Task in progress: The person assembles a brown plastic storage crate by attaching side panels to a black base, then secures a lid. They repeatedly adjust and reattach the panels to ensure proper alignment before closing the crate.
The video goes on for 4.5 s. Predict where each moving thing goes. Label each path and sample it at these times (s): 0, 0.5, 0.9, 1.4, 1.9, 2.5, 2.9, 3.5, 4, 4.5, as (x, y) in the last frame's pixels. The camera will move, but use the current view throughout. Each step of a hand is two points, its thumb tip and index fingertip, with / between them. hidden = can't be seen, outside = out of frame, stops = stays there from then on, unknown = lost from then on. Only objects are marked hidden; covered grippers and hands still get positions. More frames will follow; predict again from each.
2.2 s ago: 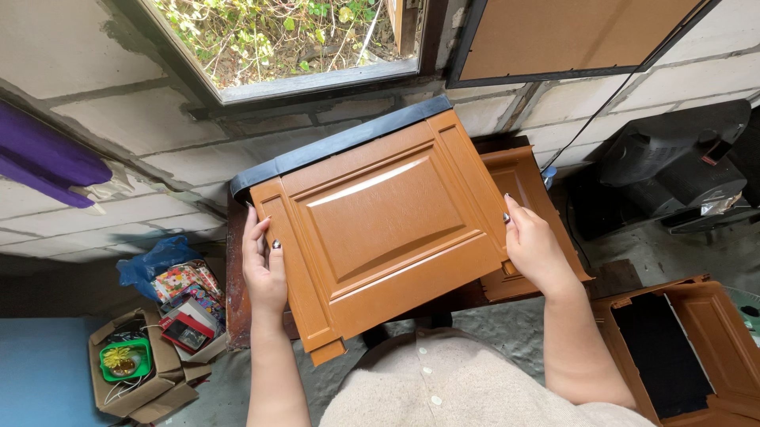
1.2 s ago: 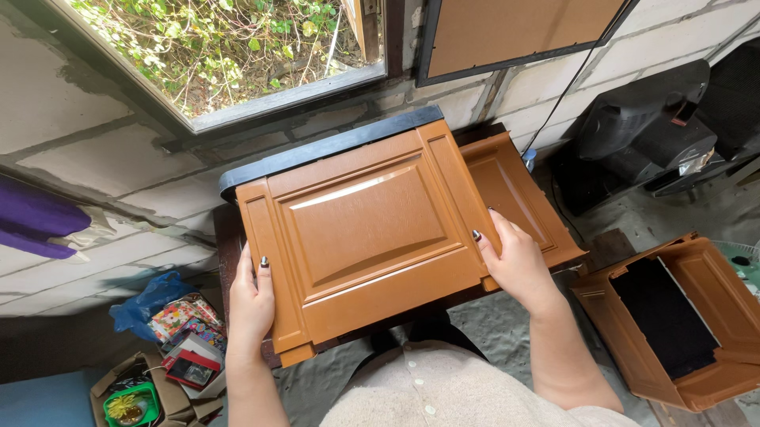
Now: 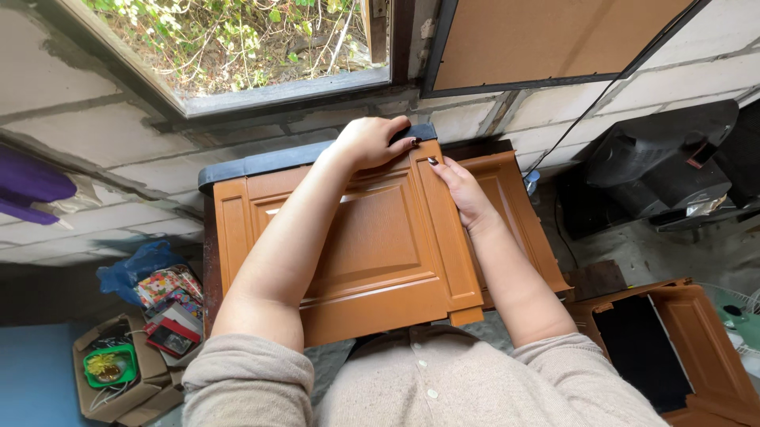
left hand: (412, 142)/(403, 127) (412, 143)/(407, 128) (414, 144)/(410, 130) (408, 138)/(409, 130) (405, 138)/(408, 131) (409, 134)/(419, 121) (425, 145)/(435, 130) (423, 145)/(434, 135) (424, 148)/(436, 137) (421, 144)/(409, 129)
right hand: (434, 163)/(421, 156) (432, 159)/(418, 158) (433, 161)/(419, 163) (432, 163)/(418, 165) (429, 164)/(416, 164) (430, 160)/(415, 162) (428, 163)/(414, 160) (427, 167)/(414, 166) (428, 167)/(414, 164) (451, 197)/(442, 199)

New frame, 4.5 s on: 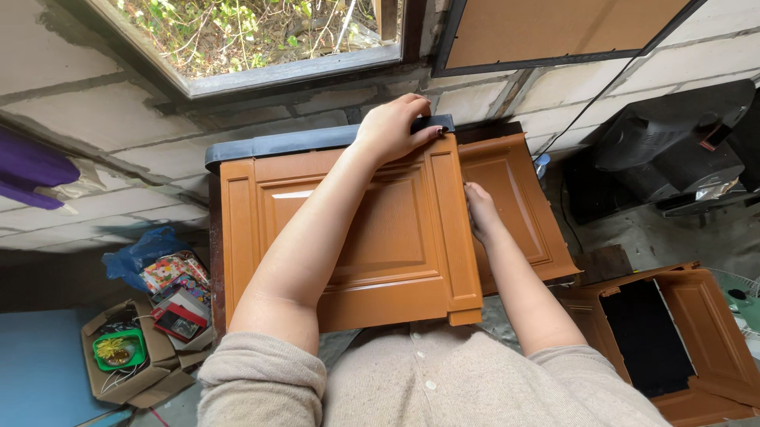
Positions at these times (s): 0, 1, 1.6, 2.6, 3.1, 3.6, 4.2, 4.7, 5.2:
partly assembled crate with black base and two brown side panels: (356, 219) (308, 234) (305, 226) (323, 202) (316, 200) (309, 200) (293, 212) (277, 214) (273, 227)
left hand: (438, 129)/(425, 114) (307, 132)/(297, 121) (307, 234)/(240, 175) (214, 262)/(185, 208) (219, 273)/(196, 228) (232, 289)/(199, 253) (251, 324)/(197, 302) (269, 326)/(221, 326) (225, 324)/(175, 313)
right hand: (463, 184)/(454, 185) (430, 221)/(425, 224) (425, 220)/(420, 222) (449, 200)/(453, 199) (437, 191)/(444, 190) (430, 166)/(433, 162) (402, 140)/(404, 136) (376, 127)/(376, 118) (296, 326)/(285, 294)

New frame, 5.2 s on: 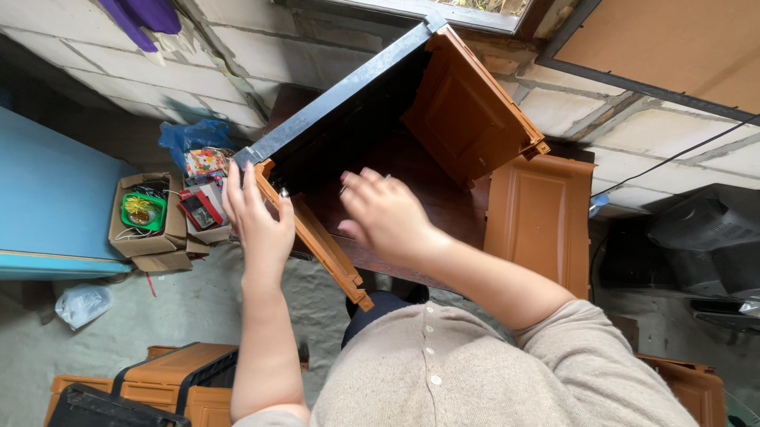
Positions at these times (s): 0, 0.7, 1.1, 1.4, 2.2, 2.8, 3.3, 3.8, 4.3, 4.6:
partly assembled crate with black base and two brown side panels: (362, 133) (346, 150) (346, 146) (344, 149) (352, 149) (345, 143) (342, 143) (342, 141) (345, 134) (350, 137)
left hand: (283, 199)/(250, 166) (263, 161)/(267, 142) (272, 171)/(276, 150) (282, 185)/(283, 162) (321, 219)/(322, 193) (326, 205)/(338, 204) (325, 207)/(337, 206) (326, 209)/(338, 208) (329, 208)/(341, 206) (337, 215)/(333, 209)
right hand: (346, 228)/(349, 195) (328, 271)/(305, 241) (364, 272)/(333, 250) (387, 264)/(352, 234) (424, 256)/(407, 227) (340, 230)/(350, 223) (343, 232)/(355, 225) (346, 233)/(359, 228) (351, 235)/(364, 229) (394, 248)/(406, 245)

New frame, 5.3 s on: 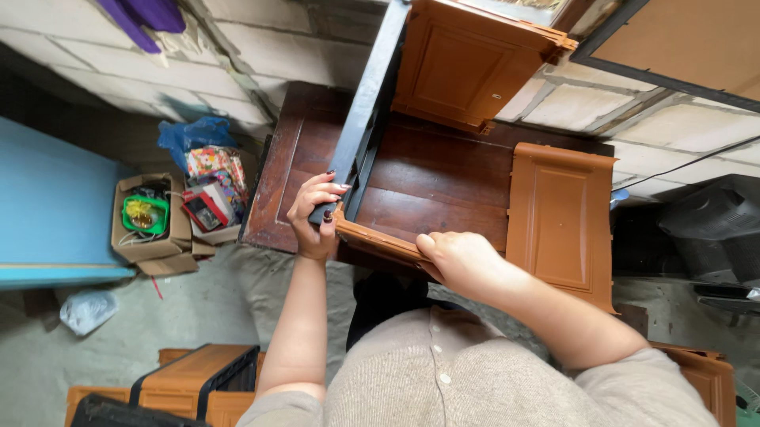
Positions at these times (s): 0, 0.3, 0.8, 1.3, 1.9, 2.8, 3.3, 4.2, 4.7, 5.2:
partly assembled crate with black base and two brown side panels: (380, 136) (398, 134) (394, 137) (390, 139) (359, 150) (350, 149) (364, 149) (369, 166) (409, 185) (412, 180)
left hand: (332, 208)/(331, 197) (363, 217)/(360, 207) (368, 227)/(363, 215) (366, 231)/(362, 215) (306, 234)/(306, 218) (257, 228)/(262, 210) (338, 234)/(326, 197) (338, 243)/(330, 235) (340, 244)/(340, 232) (322, 241)/(325, 234)
right hand: (421, 263)/(431, 253) (383, 254)/(397, 238) (388, 256)/(400, 247) (388, 257)/(399, 249) (431, 253)/(420, 230) (448, 278)/(430, 265) (443, 279)/(429, 265) (495, 282)/(505, 264) (520, 271)/(540, 257) (507, 273)/(517, 253)

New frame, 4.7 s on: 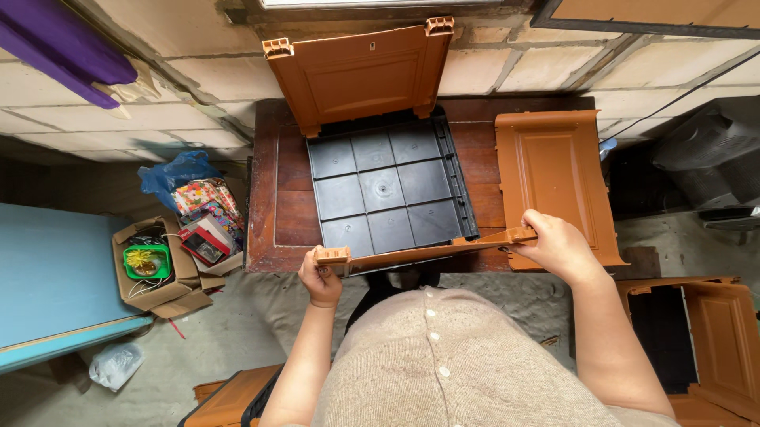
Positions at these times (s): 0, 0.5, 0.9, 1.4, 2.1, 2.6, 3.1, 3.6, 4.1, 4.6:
partly assembled crate with black base and two brown side panels: (381, 187) (384, 180) (393, 182) (397, 188) (397, 186) (399, 187) (393, 183) (388, 181) (380, 187) (372, 186)
left hand: (326, 264)/(325, 250) (309, 263)/(312, 254) (296, 266)/(294, 250) (474, 273)/(472, 235) (498, 259)/(492, 244) (500, 263)/(492, 248) (509, 271)/(498, 256) (358, 241)/(341, 216) (290, 244)/(288, 237) (309, 257)/(307, 254)
right hand: (511, 247)/(528, 229) (500, 252)/(505, 230) (485, 255)/(494, 237) (471, 264)/(478, 226) (473, 260)/(468, 244) (472, 260)/(467, 237) (464, 263)/(461, 240) (473, 260)/(477, 227) (490, 253)/(493, 222) (453, 234)/(501, 219)

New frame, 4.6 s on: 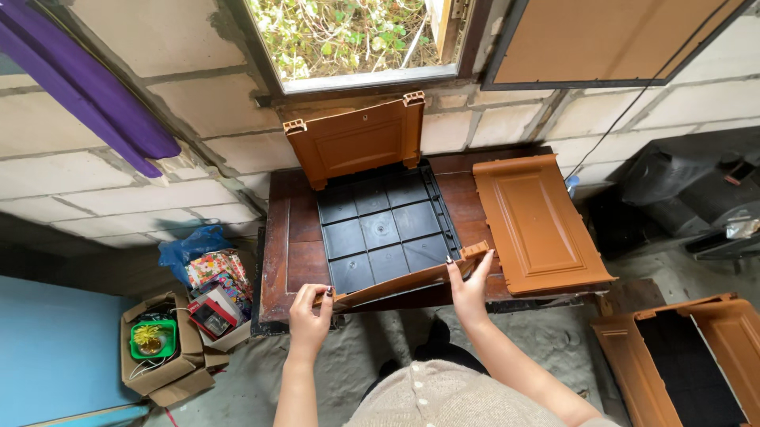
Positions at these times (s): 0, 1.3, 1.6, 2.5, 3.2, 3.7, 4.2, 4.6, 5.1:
partly assembled crate with black base and two brown side panels: (379, 228) (386, 239) (390, 244) (400, 248) (385, 244) (382, 236) (392, 229) (401, 232) (404, 224)
left hand: (329, 292)/(326, 289) (396, 325)/(397, 312) (417, 329)/(415, 318) (461, 314)/(455, 304) (297, 248)/(270, 227) (271, 237)/(264, 231) (301, 264)/(290, 256) (316, 278)/(303, 269) (370, 268)/(365, 248)
right hand: (451, 264)/(490, 249) (463, 234)/(502, 208) (466, 231)/(497, 201) (472, 209)/(506, 181) (448, 278)/(471, 241) (464, 261)/(478, 222) (489, 230)/(492, 195) (498, 226)/(498, 193) (518, 223)/(506, 212)

